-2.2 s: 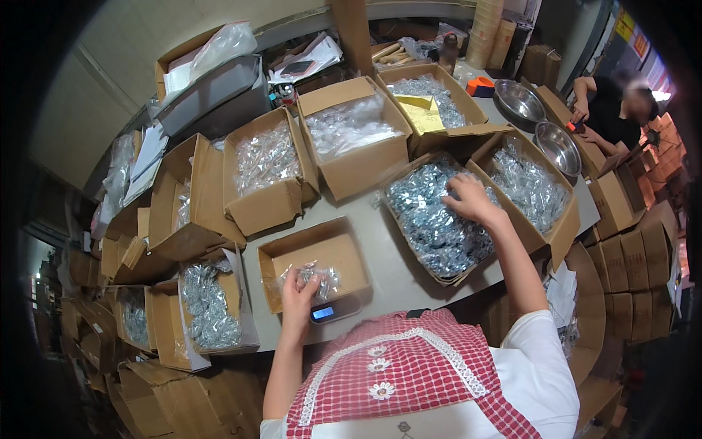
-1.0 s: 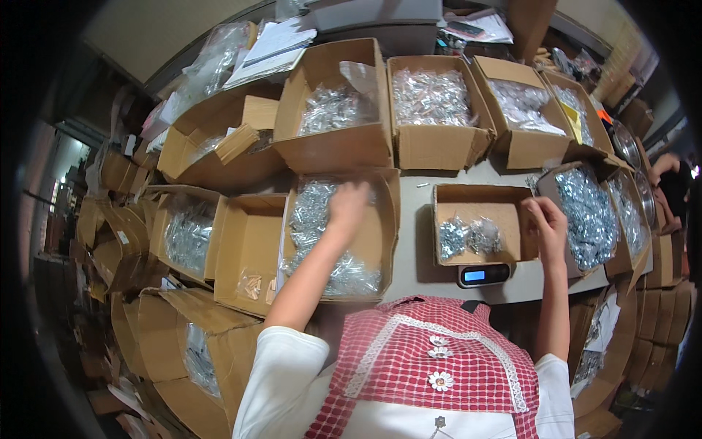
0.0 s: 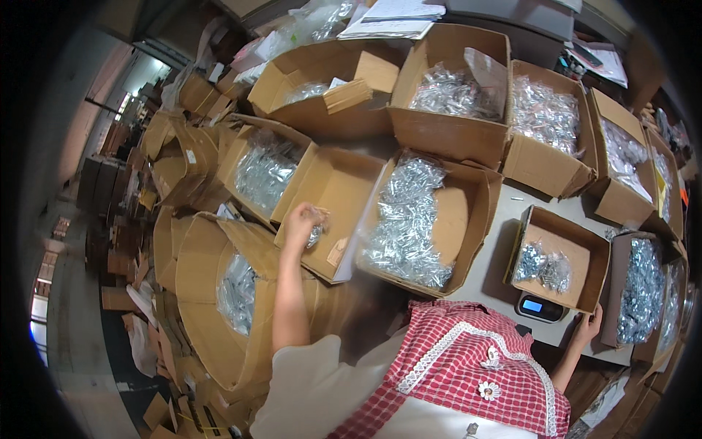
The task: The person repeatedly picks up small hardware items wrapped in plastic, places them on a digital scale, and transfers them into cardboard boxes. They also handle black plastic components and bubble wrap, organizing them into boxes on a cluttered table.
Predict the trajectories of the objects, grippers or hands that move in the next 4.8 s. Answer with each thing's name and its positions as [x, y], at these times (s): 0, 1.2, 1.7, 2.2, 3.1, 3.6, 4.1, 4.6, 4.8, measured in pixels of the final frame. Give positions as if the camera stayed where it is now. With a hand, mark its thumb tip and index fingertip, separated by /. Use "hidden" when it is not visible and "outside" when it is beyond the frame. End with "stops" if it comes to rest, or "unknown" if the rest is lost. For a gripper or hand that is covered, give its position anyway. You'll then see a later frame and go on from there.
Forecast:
small bag of wooden dowels: [314, 227] [578, 244] stops
small bag of silver bolts: hidden [264, 162] [260, 177] [349, 134] [550, 265] stops
left hand: [325, 220]/[319, 213] [261, 161]/[260, 156] [274, 188]/[272, 189] [339, 107]/[338, 92] [287, 232]/[289, 222] [240, 255]/[245, 254] [281, 318]/[284, 317] [286, 315]/[289, 313] [288, 302]/[291, 301]
right hand: [588, 307]/[591, 303] [584, 309]/[584, 305] [587, 309]/[587, 307] [585, 307]/[588, 303] [582, 303]/[582, 300] [574, 317]/[576, 313] [560, 329]/[571, 319] [521, 341]/[547, 335] [473, 361]/[475, 359]

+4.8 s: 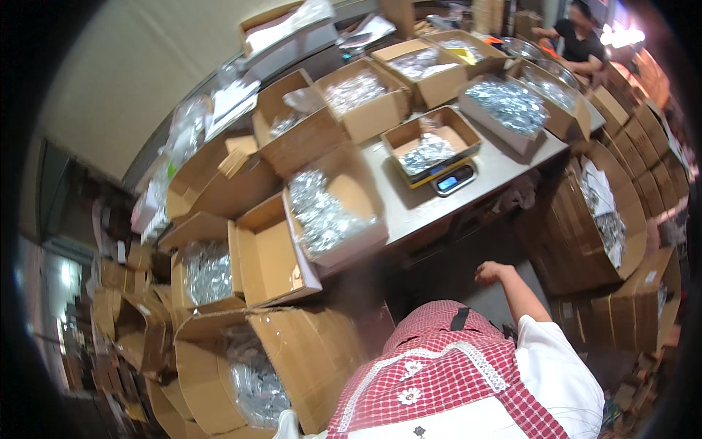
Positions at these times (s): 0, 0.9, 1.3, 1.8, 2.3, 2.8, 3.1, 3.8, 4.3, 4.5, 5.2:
clear bag of long metal parts: hidden [189, 345] [362, 238] [405, 148] [417, 145] [417, 145] hidden hidden hidden hidden hidden
bunch of black legs in plastic wrap: hidden hidden hidden hidden hidden hidden hidden [653, 304] [655, 302] [664, 296] [652, 254]
left hand: [305, 380]/[306, 378] [168, 356]/[162, 348] [339, 207]/[328, 226] [379, 99]/[376, 113] [409, 104]/[404, 102] [559, 139]/[552, 142] [578, 149]/[575, 153] [604, 171]/[603, 174] [655, 254]/[654, 257] [662, 270]/[661, 264] [654, 260]/[652, 260]
right hand: [476, 281]/[476, 280] [511, 326]/[510, 324] [517, 320]/[516, 321] [523, 314]/[522, 318] [536, 292]/[536, 297] [581, 204]/[579, 200] [606, 216]/[604, 214] [652, 319]/[652, 317] [651, 313]/[650, 313] [664, 303]/[663, 302] [632, 300]/[631, 296]

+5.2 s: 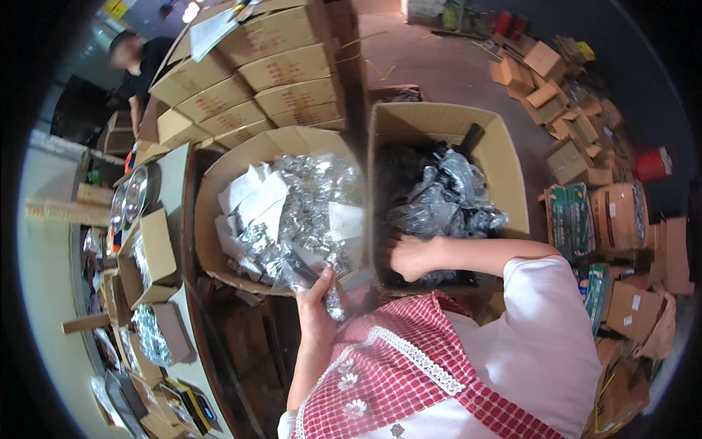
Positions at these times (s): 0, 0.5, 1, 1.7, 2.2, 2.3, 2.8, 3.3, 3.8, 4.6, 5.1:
bunch of black legs in plastic wrap: [310, 281] [306, 311] [313, 308] [340, 278] [318, 305] [318, 309] [311, 313] [318, 312] [343, 287] [293, 313] [276, 338]
left hand: [327, 271]/[327, 271] [317, 300]/[319, 298] [321, 299]/[327, 301] [369, 286]/[347, 252] [335, 318]/[335, 276] [335, 322]/[335, 290] [329, 320]/[318, 301] [339, 328]/[336, 296] [373, 297]/[351, 269] [285, 321]/[284, 282] [254, 338]/[251, 321]
right hand: [391, 283]/[391, 268] [427, 262]/[418, 250] [423, 254]/[428, 241] [349, 279]/[335, 259] [385, 284]/[358, 278] [387, 201]/[374, 193] [412, 207]/[406, 197] [420, 182]/[420, 177] [433, 152]/[428, 150] [382, 234]/[376, 225] [436, 168]/[440, 152]

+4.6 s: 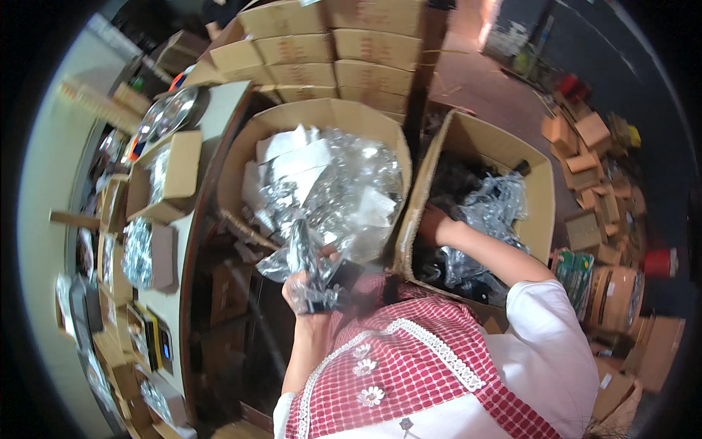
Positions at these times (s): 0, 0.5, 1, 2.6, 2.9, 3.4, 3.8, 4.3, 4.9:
bunch of black legs in plastic wrap: [310, 272] [264, 302] [201, 347] [162, 412] [149, 404] [145, 398] [143, 393] [142, 393] [146, 398]
left hand: [301, 277]/[311, 239] [254, 287]/[259, 269] [224, 338]/[228, 325] [182, 426]/[174, 406] [169, 420]/[160, 402] [164, 416]/[154, 396] [162, 412]/[154, 393] [159, 414]/[150, 397] [163, 419]/[154, 398]
right hand: [410, 231]/[406, 221] [485, 185]/[491, 173] [228, 328]/[215, 309] [147, 309]/[155, 295] [154, 318]/[159, 312] [157, 310]/[158, 307] [151, 312]/[160, 307] [172, 297]/[179, 300] [177, 296]/[180, 299]

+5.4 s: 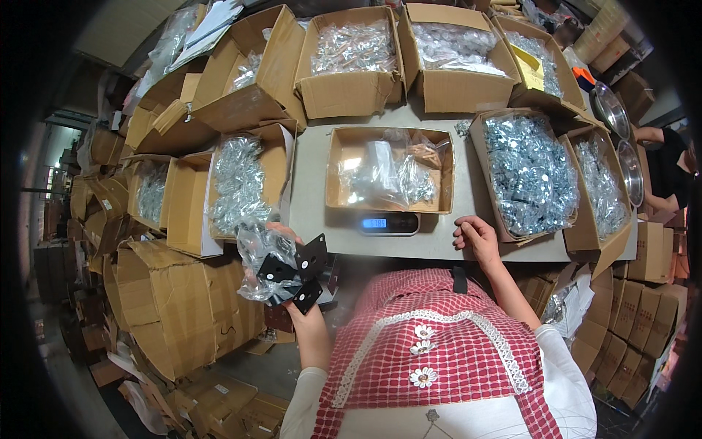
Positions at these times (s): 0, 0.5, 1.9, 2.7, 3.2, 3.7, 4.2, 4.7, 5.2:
clear bag of long metal parts: [381, 167] [381, 167] [381, 167] [381, 167] [381, 167] [381, 167] [381, 167] [382, 167] [352, 219]
bunch of black legs in plastic wrap: [280, 267] [278, 273] [537, 183] [623, 165] [630, 173] [630, 173] hidden hidden hidden
left hand: [246, 281]/[253, 225] [244, 285]/[253, 233] [514, 144]/[530, 128] [625, 148]/[629, 152] [623, 171]/[624, 175] [391, 121]/[392, 116] [323, 178]/[332, 170] [330, 197]/[335, 180] [345, 213]/[360, 191]
right hand: [464, 223]/[457, 224] [464, 224]/[457, 223] [569, 264]/[562, 248] [613, 267]/[611, 260] [622, 254]/[624, 248] [581, 206]/[580, 197] [437, 193]/[437, 186] [398, 184]/[410, 186] [372, 239]/[355, 240]

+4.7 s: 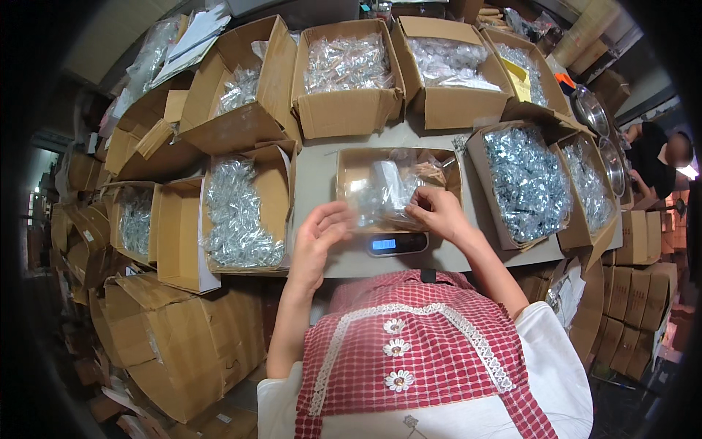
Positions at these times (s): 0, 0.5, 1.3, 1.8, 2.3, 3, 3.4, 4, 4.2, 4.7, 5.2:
clear bag of long metal parts: [388, 188] [371, 246] [352, 246] [345, 244] [340, 248] [334, 253] [335, 260] [343, 258] [350, 261] [350, 263] [331, 280]
small bag of wooden dowels: [431, 172] [431, 172] [432, 150] [354, 208] [348, 213] [329, 218] [324, 229] [320, 233] [320, 229] [320, 234] [300, 262]
small bag of dark screws: hidden hidden [422, 201] [422, 201] [422, 201] hidden hidden [410, 201] [407, 186] [358, 220] [332, 261]
small bag of silver bolts: hidden [402, 195] [402, 195] [402, 195] [402, 195] [391, 193] [354, 203] [350, 246] [356, 249] [349, 248] [331, 271]
small clear bag of thin hardware: hidden hidden hidden [422, 175] [415, 161] [336, 233] [333, 242] [338, 241] [341, 243] [340, 245] [320, 266]
left hand: [346, 223]/[346, 204] [365, 240]/[373, 215] [335, 248]/[365, 214] [362, 229]/[348, 204] [337, 226]/[347, 204] [328, 237]/[332, 218] [336, 246]/[325, 211] [333, 244]/[335, 216] [332, 243]/[337, 230] [326, 243]/[349, 214] [291, 268]/[334, 237]
right hand: [407, 204]/[418, 205] [399, 265]/[383, 268] [444, 158]/[451, 151] [416, 183]/[423, 154] [426, 169]/[429, 170] [398, 209]/[390, 178] [369, 208]/[371, 196] [409, 188]/[412, 180] [419, 163]/[409, 172] [386, 176]/[377, 195] [396, 197]/[392, 191]

